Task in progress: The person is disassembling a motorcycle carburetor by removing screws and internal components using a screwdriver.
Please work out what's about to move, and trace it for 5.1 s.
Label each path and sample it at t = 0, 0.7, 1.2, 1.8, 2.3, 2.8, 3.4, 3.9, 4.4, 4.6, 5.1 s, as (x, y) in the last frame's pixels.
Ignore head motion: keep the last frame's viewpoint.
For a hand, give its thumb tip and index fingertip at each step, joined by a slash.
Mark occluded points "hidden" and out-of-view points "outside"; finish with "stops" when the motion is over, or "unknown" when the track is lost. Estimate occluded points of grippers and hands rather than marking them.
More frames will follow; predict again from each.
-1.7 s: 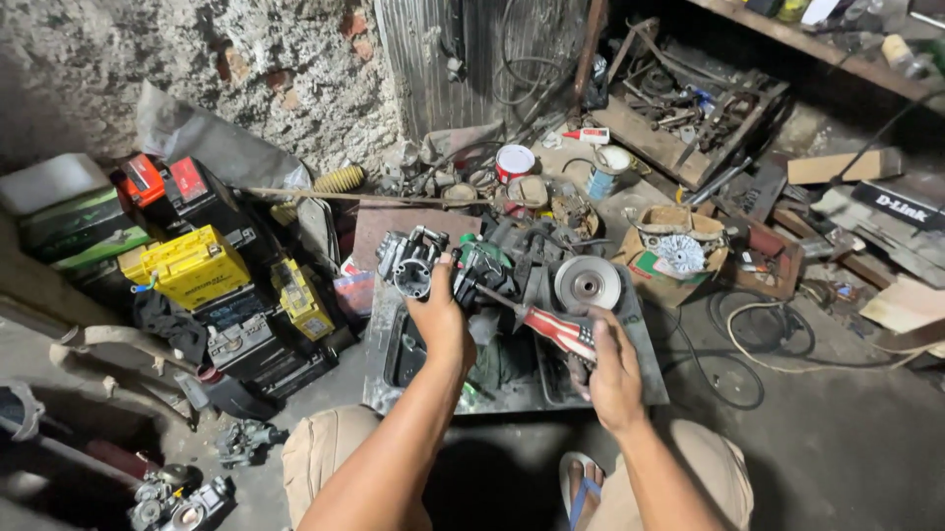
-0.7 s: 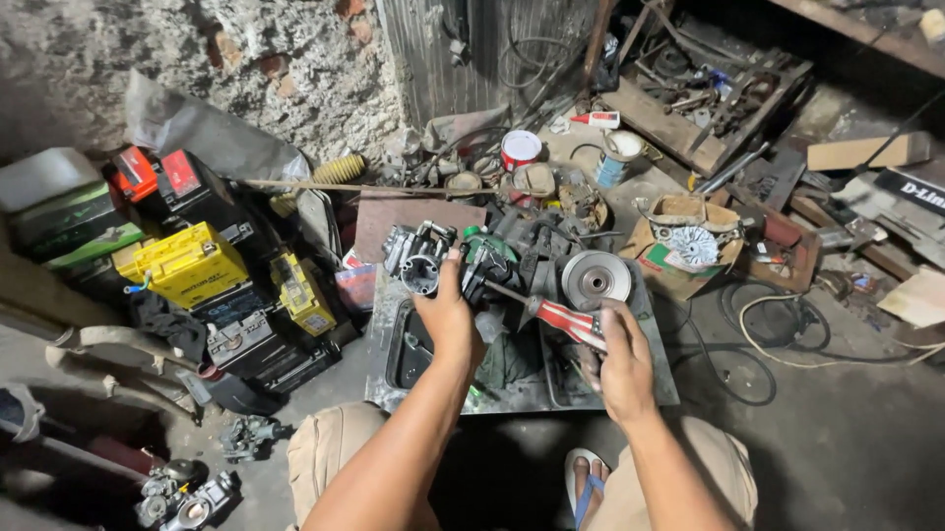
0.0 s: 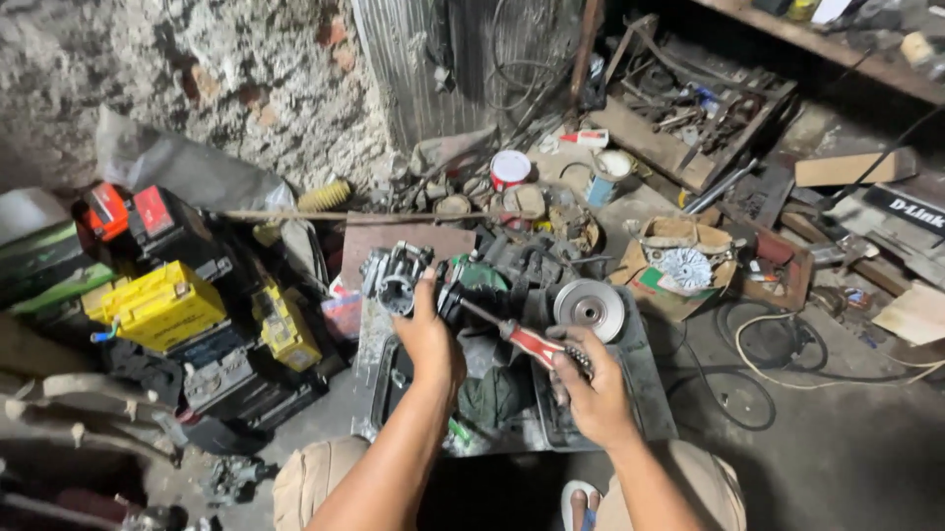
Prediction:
metal motorcycle carburetor: (405, 282) (429, 307) (450, 308) (471, 314) (476, 306) (469, 303) (454, 296) (469, 284) (444, 288) (431, 287) (393, 282)
screwdriver with American flag handle: (527, 341) (527, 380) (570, 371) (555, 361) (557, 352) (573, 353) (555, 374) (550, 370) (548, 371) (544, 375) (561, 377)
black carburetor top cap: (447, 301) (461, 330) (493, 334) (510, 339) (511, 332) (507, 341) (509, 379) (515, 384) (513, 386) (509, 392) (534, 388)
left hand: (424, 280)/(420, 280) (433, 288)/(451, 306) (465, 305)/(458, 311) (505, 315)/(469, 316) (489, 296)/(474, 307) (480, 289)/(498, 303) (471, 283)/(476, 299) (497, 289)/(477, 287) (464, 274)/(452, 283) (447, 270)/(446, 284) (410, 263)/(417, 280)
right hand: (557, 361)/(551, 336) (529, 410)/(535, 377) (530, 370)/(537, 351) (515, 359)/(528, 345) (520, 355)/(527, 337) (536, 365)/(538, 347) (525, 392)/(522, 371) (519, 387)/(530, 393) (520, 395)/(520, 384) (521, 399)/(520, 391) (535, 398)/(539, 384)

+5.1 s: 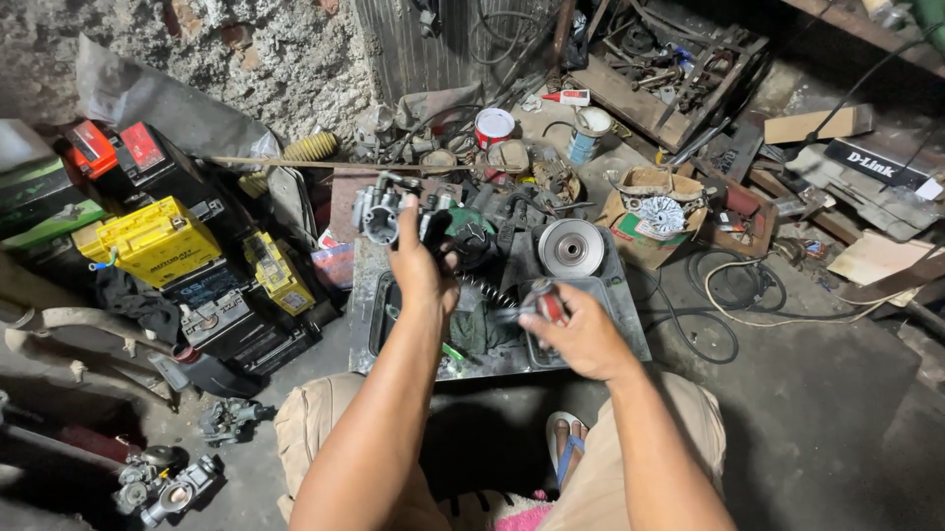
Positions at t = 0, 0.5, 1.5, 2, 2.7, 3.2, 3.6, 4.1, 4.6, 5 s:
metal motorcycle carburetor: (390, 214) (425, 211) (413, 209) (418, 209) (418, 212) (420, 216) (432, 219) (440, 215) (471, 226) (413, 196)
screwdriver with American flag handle: (548, 302) (539, 342) (587, 281) (571, 292) (572, 278) (590, 309) (605, 303) (574, 277) (544, 264) (601, 280)
black carburetor top cap: (523, 313) (514, 361) hidden hidden hidden hidden hidden hidden hidden hidden
long coil spring: (484, 289) (493, 315) (495, 300) (495, 293) (504, 297) (538, 296) (578, 297) (562, 330) (522, 314) (543, 339)
black diaphragm slide piston: hidden hidden (450, 231) (452, 229) (451, 231) (454, 236) (459, 237) (474, 237) (512, 256) (571, 305)
left hand: (406, 194)/(412, 214) (443, 199)/(444, 219) (428, 192)/(438, 215) (432, 190)/(441, 213) (430, 192)/(446, 213) (427, 191)/(451, 214) (429, 200)/(471, 216) (439, 199)/(475, 214) (509, 223)/(482, 217) (452, 194)/(415, 199)
right hand: (524, 322)/(527, 310) (530, 377)/(536, 363) (576, 299)/(585, 293) (558, 306)/(570, 296) (544, 276)/(556, 284) (568, 322)/(584, 323) (597, 323)/(618, 318) (535, 278)/(552, 289) (515, 270)/(516, 270) (584, 293)/(585, 297)

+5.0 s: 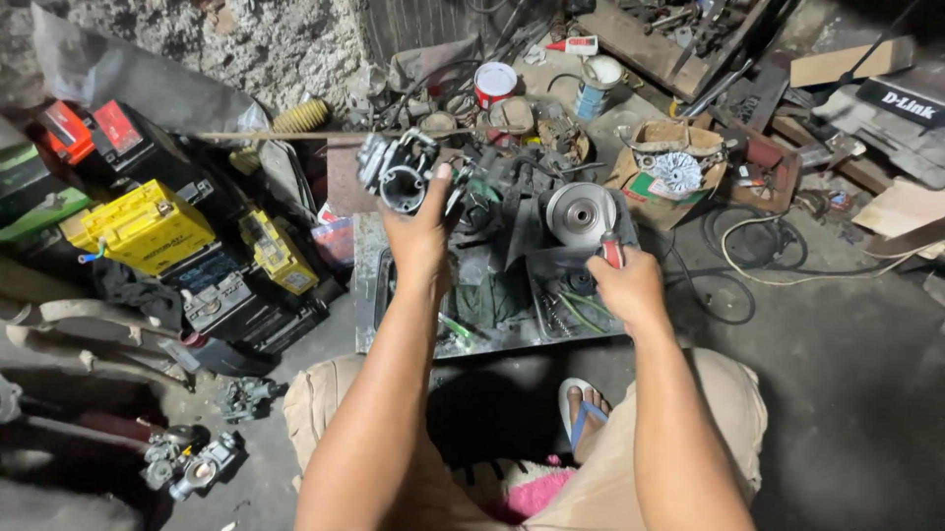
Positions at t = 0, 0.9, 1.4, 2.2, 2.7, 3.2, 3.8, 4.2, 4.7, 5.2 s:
metal motorcycle carburetor: (405, 173) (424, 178) (476, 213) (454, 218) (388, 196) (368, 202) (360, 203) (361, 202) (355, 205) (363, 201)
screwdriver with American flag handle: (611, 251) (603, 248) (548, 207) (522, 241) (513, 239) (461, 285) (455, 296) stops
black diaphragm slide piston: (580, 279) (569, 297) (563, 317) stops
left hand: (447, 169)/(408, 175) (478, 206)/(382, 166) (450, 225)/(438, 169) (425, 216)/(452, 222) (339, 178)/(383, 171) (293, 192)/(350, 174) (295, 203)/(345, 175) (296, 198)/(349, 168) (295, 208)/(341, 182) (303, 205)/(353, 176)
right hand: (594, 265)/(595, 269) (589, 256)/(593, 252) (494, 240)/(525, 180) (465, 260)/(500, 199) (495, 257)/(505, 228) (463, 307)/(441, 263) (453, 315)/(431, 278) (460, 319)/(442, 283) stops

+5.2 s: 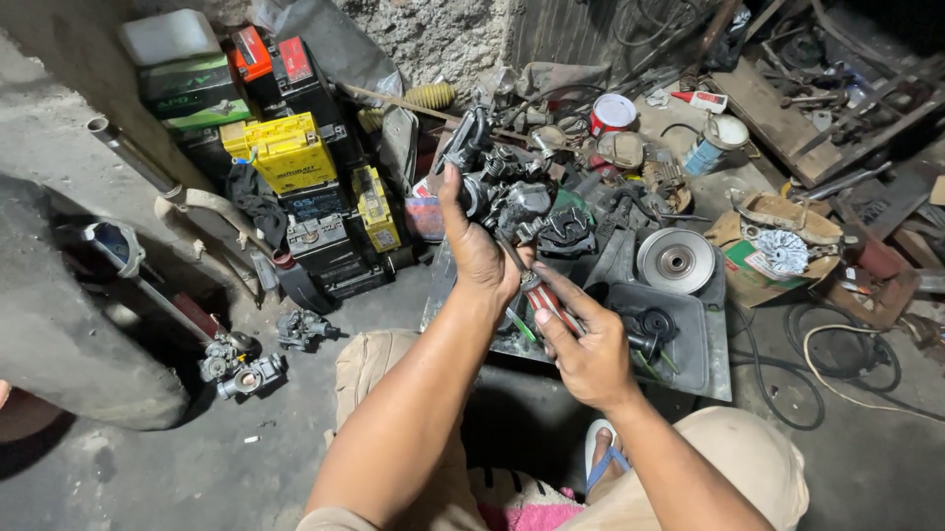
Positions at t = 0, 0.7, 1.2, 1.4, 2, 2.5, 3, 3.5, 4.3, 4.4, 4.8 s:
metal motorcycle carburetor: (495, 181) (500, 176) (502, 173) (498, 178) (492, 190) (494, 190) (502, 181) (500, 189) (492, 193) (493, 196) (504, 200)
screwdriver with American flag handle: (543, 299) (538, 316) (552, 300) (546, 291) (560, 301) (568, 286) (573, 267) (574, 274) (569, 274) (571, 278) (577, 277)
left hand: (445, 169)/(493, 157) (474, 179)/(500, 163) (503, 178)/(518, 193) (493, 185)/(507, 187) (478, 175)/(506, 166) (478, 173)/(507, 169) (481, 160)/(510, 156) (474, 164)/(512, 161) (465, 179)/(507, 171) (467, 182)/(509, 178) (472, 188)/(516, 181)
right hand: (541, 314)/(536, 277) (548, 307)/(530, 274) (543, 305)/(541, 270) (545, 298)/(538, 263) (598, 291)/(567, 284) (609, 288)/(584, 279) (612, 270)/(599, 269) (570, 301)/(595, 257) (609, 288)/(592, 274) (592, 299)/(596, 275) (603, 292)/(607, 270)

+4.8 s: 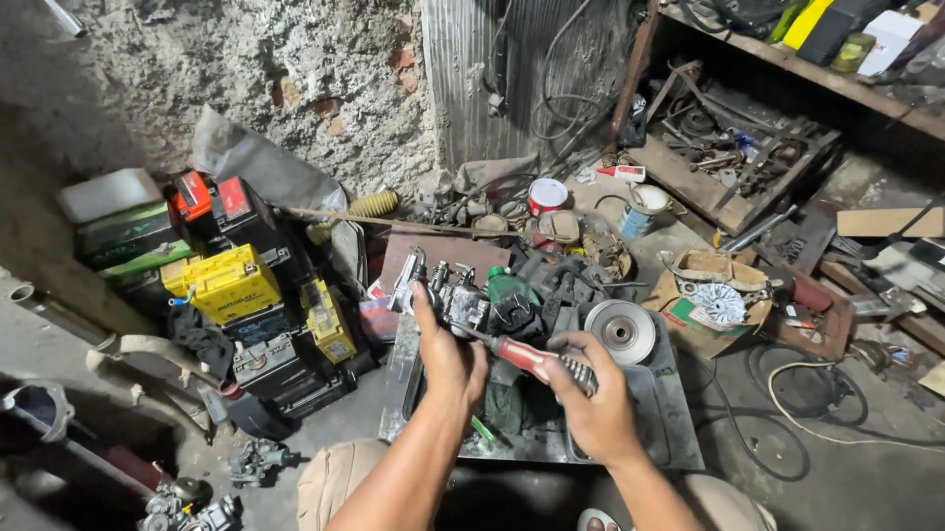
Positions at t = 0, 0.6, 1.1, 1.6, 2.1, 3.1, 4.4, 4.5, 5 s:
metal motorcycle carburetor: (444, 296) (421, 299) (401, 290) (413, 285) (410, 276) (425, 295) (440, 290) (441, 287) (443, 283)
screwdriver with American flag handle: (524, 357) (515, 367) (500, 374) (506, 371) (494, 359) (509, 361) (540, 342) (539, 340) (542, 332)
left hand: (412, 291)/(453, 276) (411, 293)/(426, 286) (413, 288)/(371, 307) (391, 280)/(399, 269) (381, 269)/(401, 263) (404, 282)/(430, 278) (439, 283)/(439, 286) (438, 284)/(437, 289) (441, 279)/(443, 283)
right hand: (550, 368)/(551, 346) (547, 379)/(541, 358) (538, 376)/(508, 391) (548, 370)/(511, 395) (496, 396)/(508, 353) (528, 392)/(530, 358) (580, 338)/(564, 333) (581, 335)/(565, 332) (563, 349)/(581, 312)

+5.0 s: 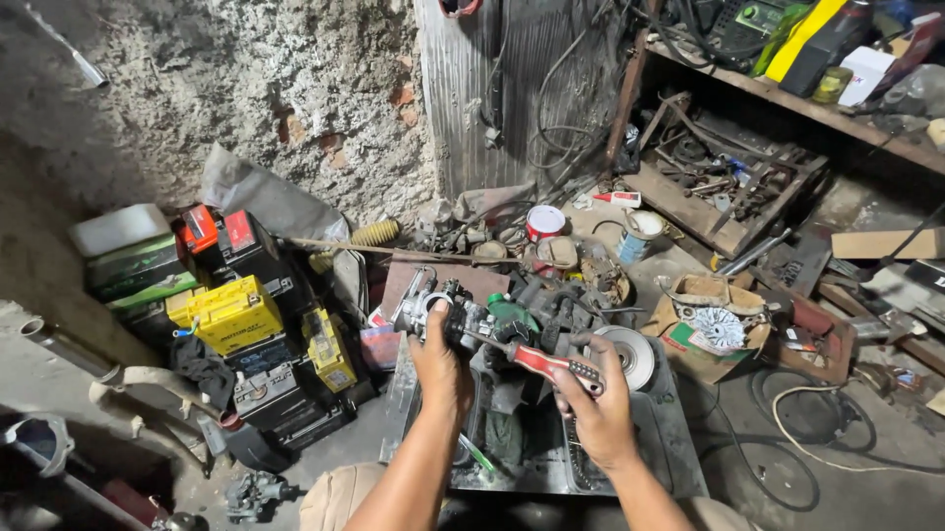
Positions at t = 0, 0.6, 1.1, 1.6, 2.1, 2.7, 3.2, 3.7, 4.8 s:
screwdriver with American flag handle: (537, 361) (535, 367) (534, 390) (536, 381) (533, 372) (531, 368) (533, 375) (535, 384) (539, 361)
left hand: (437, 309)/(440, 313) (432, 315)/(438, 314) (424, 323)/(434, 327) (424, 323)/(437, 320) (427, 316)/(443, 317) (434, 308)/(440, 315) (426, 296)/(416, 310) (436, 308)/(430, 317) (435, 299)/(438, 302)
right hand: (559, 379)/(576, 341) (571, 377)/(568, 354) (581, 393)/(560, 378) (562, 404)/(578, 365) (577, 376)/(576, 358) (585, 367)/(563, 354) (549, 398)/(572, 364) (589, 378)/(573, 368) (572, 376)/(597, 340)

